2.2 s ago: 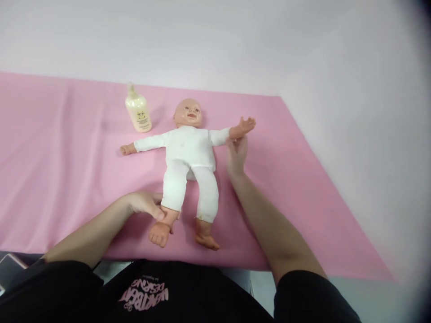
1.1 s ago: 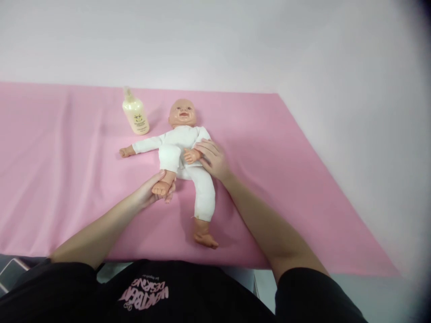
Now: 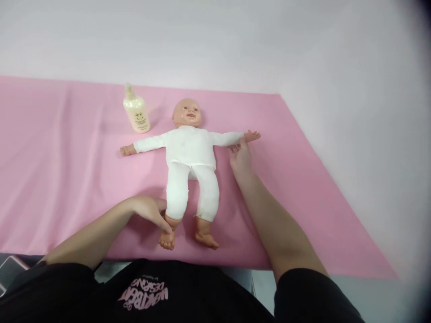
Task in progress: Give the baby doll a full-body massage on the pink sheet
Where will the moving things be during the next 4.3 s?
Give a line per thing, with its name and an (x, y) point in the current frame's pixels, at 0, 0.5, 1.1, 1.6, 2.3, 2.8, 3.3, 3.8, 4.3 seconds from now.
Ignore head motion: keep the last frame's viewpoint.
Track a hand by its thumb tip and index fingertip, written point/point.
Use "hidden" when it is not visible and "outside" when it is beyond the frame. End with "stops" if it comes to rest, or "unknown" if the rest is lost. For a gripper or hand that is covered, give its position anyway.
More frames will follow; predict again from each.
left hand: (172, 234)/(174, 234) (157, 211)/(168, 218) (165, 165)/(171, 180) (162, 203)/(175, 211) (163, 227)/(170, 227) (158, 160)/(166, 178) (158, 187)/(172, 202) (167, 236)/(174, 232) (152, 167)/(162, 187)
right hand: (242, 136)/(239, 133) (232, 136)/(237, 128) (200, 158)/(192, 151) (217, 144)/(223, 131) (241, 135)/(249, 127) (201, 158)/(197, 147) (209, 149)/(212, 135) (246, 137)/(245, 133) unknown

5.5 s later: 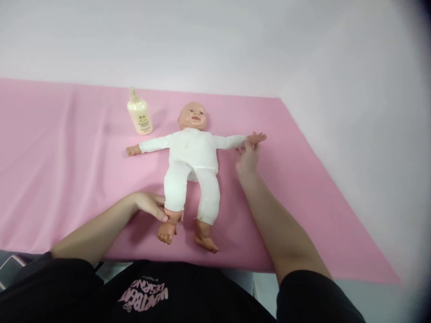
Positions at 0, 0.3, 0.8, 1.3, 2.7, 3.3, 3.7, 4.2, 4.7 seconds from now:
left hand: (167, 222)/(180, 226) (161, 213)/(176, 220) (155, 167)/(168, 184) (163, 167)/(175, 181) (150, 181)/(163, 197) (168, 169)/(174, 186) (169, 168)/(175, 186) (171, 171)/(177, 187) (170, 172)/(176, 187)
right hand: (245, 140)/(256, 131) (243, 140)/(255, 130) (204, 152)/(207, 140) (202, 157)/(191, 153) (235, 139)/(251, 126) (203, 159)/(195, 152) stops

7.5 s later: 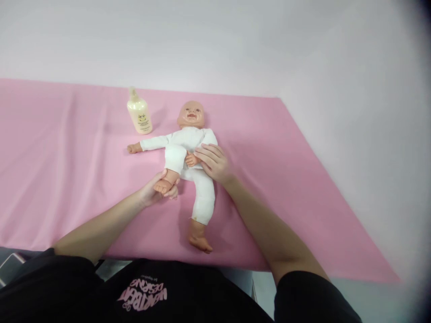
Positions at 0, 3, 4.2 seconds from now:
left hand: (168, 168)/(175, 186) (177, 191)/(178, 202) (161, 187)/(170, 204)
right hand: (202, 159)/(192, 154) (208, 152)/(210, 138) (229, 140)/(242, 124)

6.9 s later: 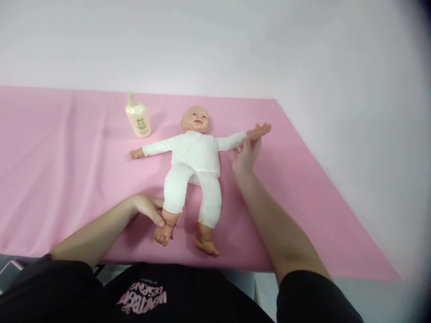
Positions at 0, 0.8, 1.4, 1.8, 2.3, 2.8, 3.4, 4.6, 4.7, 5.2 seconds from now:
left hand: (162, 226)/(174, 229) (159, 170)/(166, 189) (160, 176)/(174, 192) (166, 225)/(178, 227) (157, 221)/(174, 229) (155, 170)/(169, 186) unknown
right hand: (245, 137)/(259, 125) (208, 151)/(211, 137) (202, 156)/(199, 147) (248, 137)/(254, 132) (239, 140)/(248, 135) (208, 151)/(210, 139) (205, 158)/(202, 148) (215, 146)/(218, 131) (206, 153)/(204, 140) (206, 155)/(200, 144)

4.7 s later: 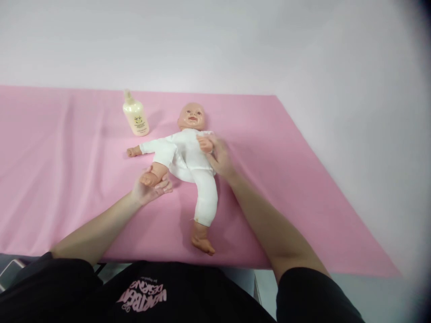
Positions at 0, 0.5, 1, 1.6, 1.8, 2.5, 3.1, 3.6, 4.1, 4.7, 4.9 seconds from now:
left hand: (154, 162)/(160, 179) (159, 167)/(165, 182) (163, 228)/(175, 227) (146, 171)/(155, 188) (155, 163)/(159, 180) (156, 197)/(167, 210) (157, 203)/(168, 216) (159, 168)/(165, 187) (158, 192)/(170, 208) (162, 234)/(175, 230) (149, 193)/(161, 208)

